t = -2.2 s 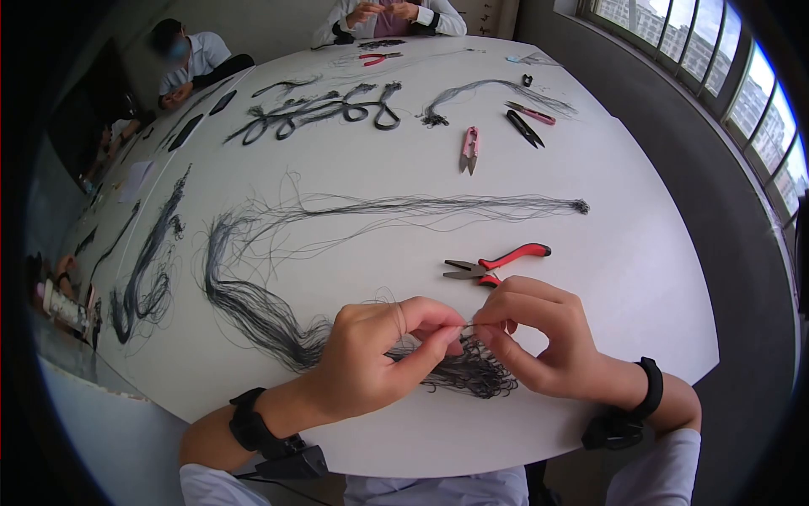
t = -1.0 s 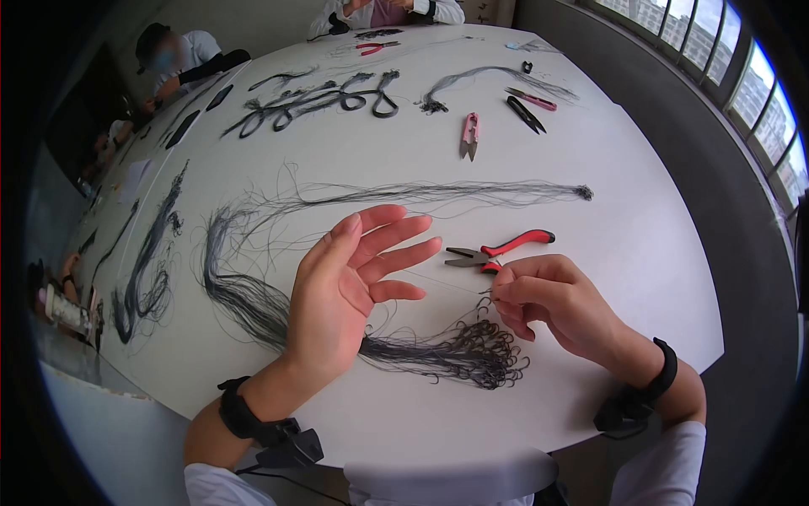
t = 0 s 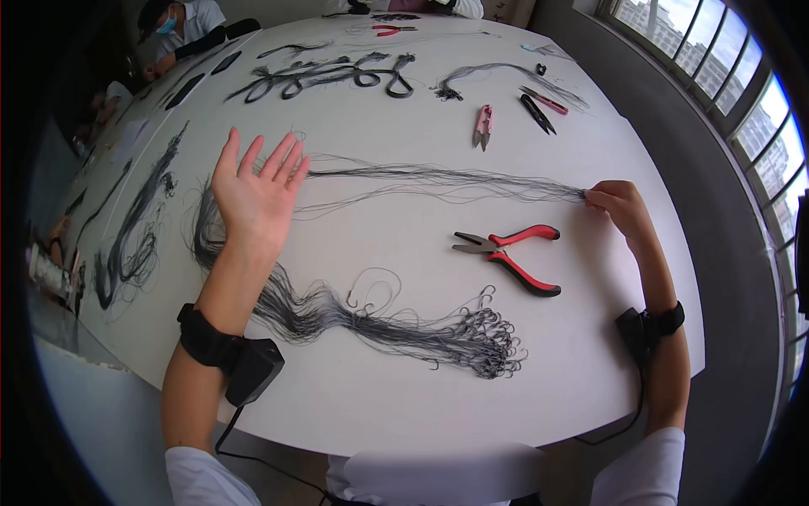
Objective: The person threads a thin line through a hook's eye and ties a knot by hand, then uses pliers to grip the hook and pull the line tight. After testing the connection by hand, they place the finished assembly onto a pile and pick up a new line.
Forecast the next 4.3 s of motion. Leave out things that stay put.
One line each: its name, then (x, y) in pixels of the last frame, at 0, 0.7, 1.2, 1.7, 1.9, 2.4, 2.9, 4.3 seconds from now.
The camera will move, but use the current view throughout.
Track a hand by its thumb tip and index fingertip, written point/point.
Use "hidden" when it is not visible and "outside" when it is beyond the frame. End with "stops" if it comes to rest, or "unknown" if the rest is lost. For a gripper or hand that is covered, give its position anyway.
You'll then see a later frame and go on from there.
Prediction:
fishing hook with thin line: hidden hidden (485, 292) (480, 289) (480, 292) (430, 361) (501, 403) (454, 396)
left hand: (238, 128)/(267, 138) (365, 173)/(386, 178) (439, 261)/(449, 268) (462, 296)/(467, 301) (472, 296)/(479, 316) (397, 173)/(459, 155) (468, 265)/(492, 321) (444, 229)/(481, 189)
right hand: (590, 194)/(587, 203) (599, 187)/(597, 191) (501, 285)/(497, 279) (495, 295)/(489, 279) (496, 285)/(485, 269) (464, 366)/(464, 357) (506, 407)/(500, 409) (475, 394)/(465, 394)

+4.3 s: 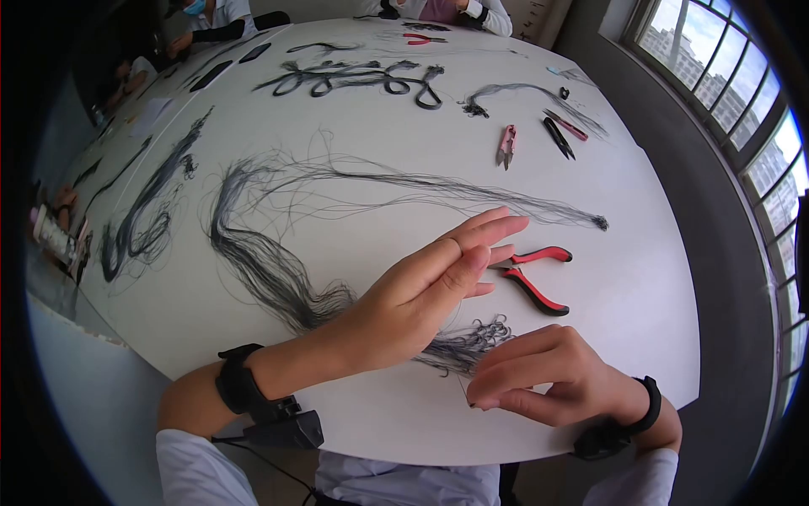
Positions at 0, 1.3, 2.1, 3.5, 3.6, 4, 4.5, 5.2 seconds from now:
red-handled pliers: (517, 268) (517, 268) (517, 268) (528, 246) (533, 255) (520, 277) (520, 285) (522, 284)
fishing hook with thin line: (469, 400) (490, 306) (503, 325) (467, 248) (465, 246) (470, 260) (477, 272) (479, 272)
left hand: (478, 242)/(509, 209) (448, 199)/(533, 230) (491, 333)/(501, 364) (452, 253)/(457, 293) (450, 248)/(456, 289) (462, 264)/(467, 303) (474, 275)/(477, 317) (473, 272)/(476, 313)
right hand: (486, 400)/(478, 399) (520, 303)/(518, 298) (520, 333)/(521, 321) (526, 269)/(538, 264) (527, 272)/(543, 269) (509, 299)/(536, 290) (504, 305)/(535, 300) (507, 301)/(543, 306)

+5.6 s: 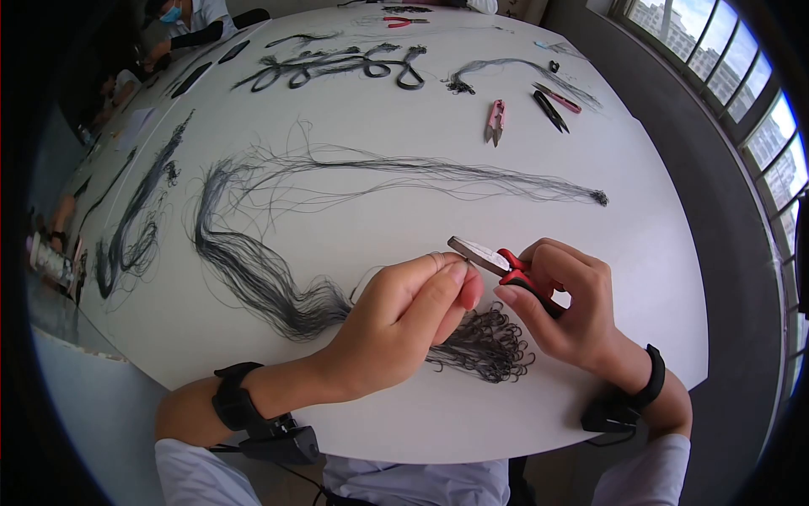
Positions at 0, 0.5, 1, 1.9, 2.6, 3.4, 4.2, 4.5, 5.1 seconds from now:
red-handled pliers: (512, 269) (510, 268) (508, 260) (505, 252) (507, 249) (522, 262) (511, 271) (509, 253) (510, 252)
fishing hook with thin line: (469, 263) (461, 259) (460, 255) (479, 246) (480, 242) (487, 247) (479, 269) (493, 274) (499, 295)
left hand: (461, 264)/(467, 309) (459, 264)/(467, 306) (453, 260)/(457, 303) (453, 253)/(452, 300) (452, 247)/(450, 293) (457, 251)/(448, 301) (461, 271)/(461, 257) (465, 280)/(466, 274) (470, 301)/(479, 290)
right hand: (500, 289)/(542, 295) (497, 288)/(526, 271) (497, 277)/(521, 267) (506, 276)/(523, 286) (510, 265)/(518, 284) (535, 255)/(537, 302) (515, 286)/(518, 301) (509, 272)/(517, 244) (519, 303)/(518, 298)

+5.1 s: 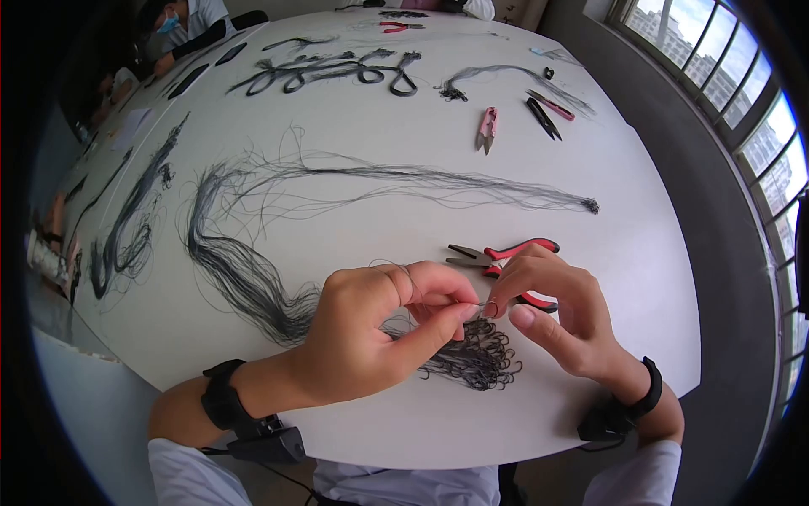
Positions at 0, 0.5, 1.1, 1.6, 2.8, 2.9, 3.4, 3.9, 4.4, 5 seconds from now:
fishing hook with thin line: (484, 305) (489, 326) (487, 323) (487, 327) (488, 313) (489, 313) (486, 318) (496, 277) (576, 189) (583, 202)
left hand: (454, 311)/(464, 300) (457, 325)/(470, 317) (463, 331)/(473, 325) (461, 332)/(475, 326) (458, 321)/(469, 315) (457, 319)/(469, 316) (460, 322)/(468, 318) (430, 248)/(456, 262) (316, 132)/(357, 119) (235, 124)/(263, 133)
right hand: (504, 313)/(504, 308) (502, 340)/(499, 333) (496, 339)/(498, 335) (501, 328)/(499, 327) (510, 315)/(499, 336) (509, 314)/(498, 336) (506, 314)/(499, 349) (513, 278)/(508, 309) (586, 197)/(581, 210) (590, 201)/(590, 216)

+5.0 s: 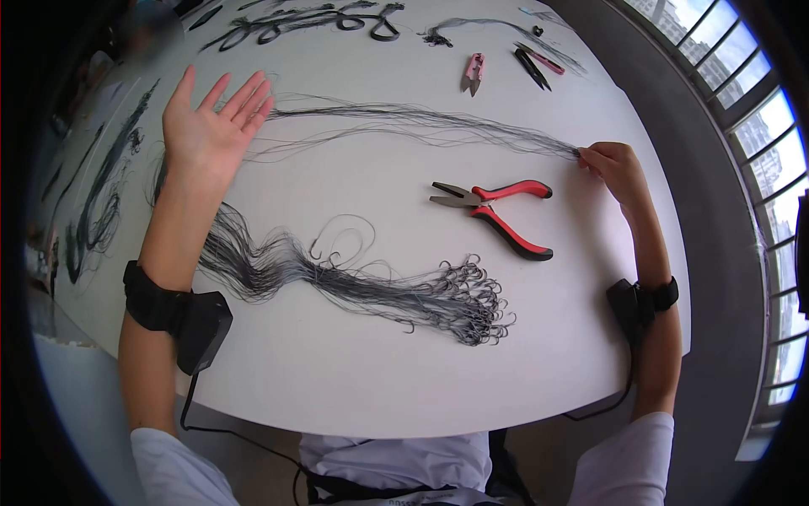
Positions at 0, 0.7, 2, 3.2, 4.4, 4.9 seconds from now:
left hand: (202, 65)/(232, 76) (332, 91)/(359, 114) (407, 181)/(408, 187) (428, 291)/(425, 278) (448, 257)/(453, 259) (451, 258)/(457, 261)
right hand: (582, 151)/(582, 167) (588, 150)/(590, 170) (589, 138)/(591, 141) (480, 273)/(479, 261) (482, 261)/(466, 236) (482, 262)/(469, 261)

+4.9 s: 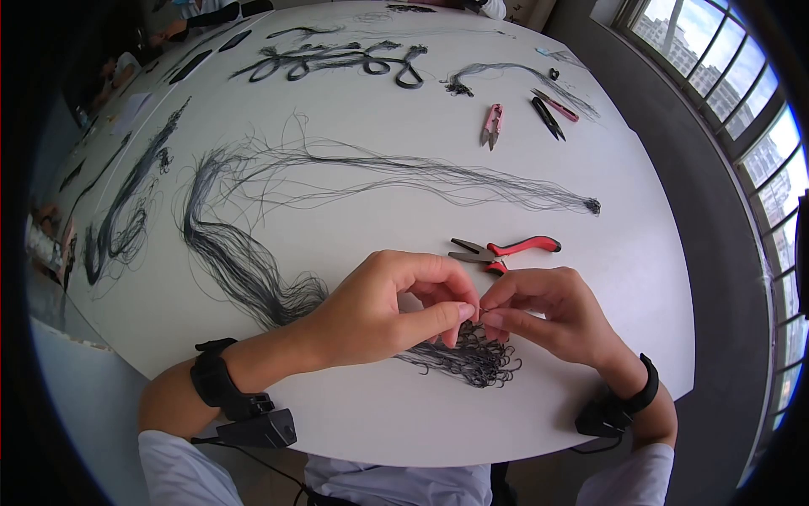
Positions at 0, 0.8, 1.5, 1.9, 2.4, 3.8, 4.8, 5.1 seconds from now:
fishing hook with thin line: (479, 318) (483, 299) (520, 375) (629, 264) (410, 276) (508, 302) (547, 319) (535, 260)
left hand: (466, 314)/(470, 316) (443, 218)/(503, 236) (429, 208)/(491, 262) (489, 295)/(482, 395) (392, 145)/(555, 249) (489, 323)/(503, 330) (517, 433)/(468, 482) (463, 275)/(464, 487)
right hand: (493, 316)/(481, 315) (494, 304)/(493, 308) (520, 411)/(515, 408) (620, 305)/(600, 311) (512, 281)/(504, 274) (539, 331)/(528, 340) (595, 256)/(575, 276) (550, 248)/(536, 263)

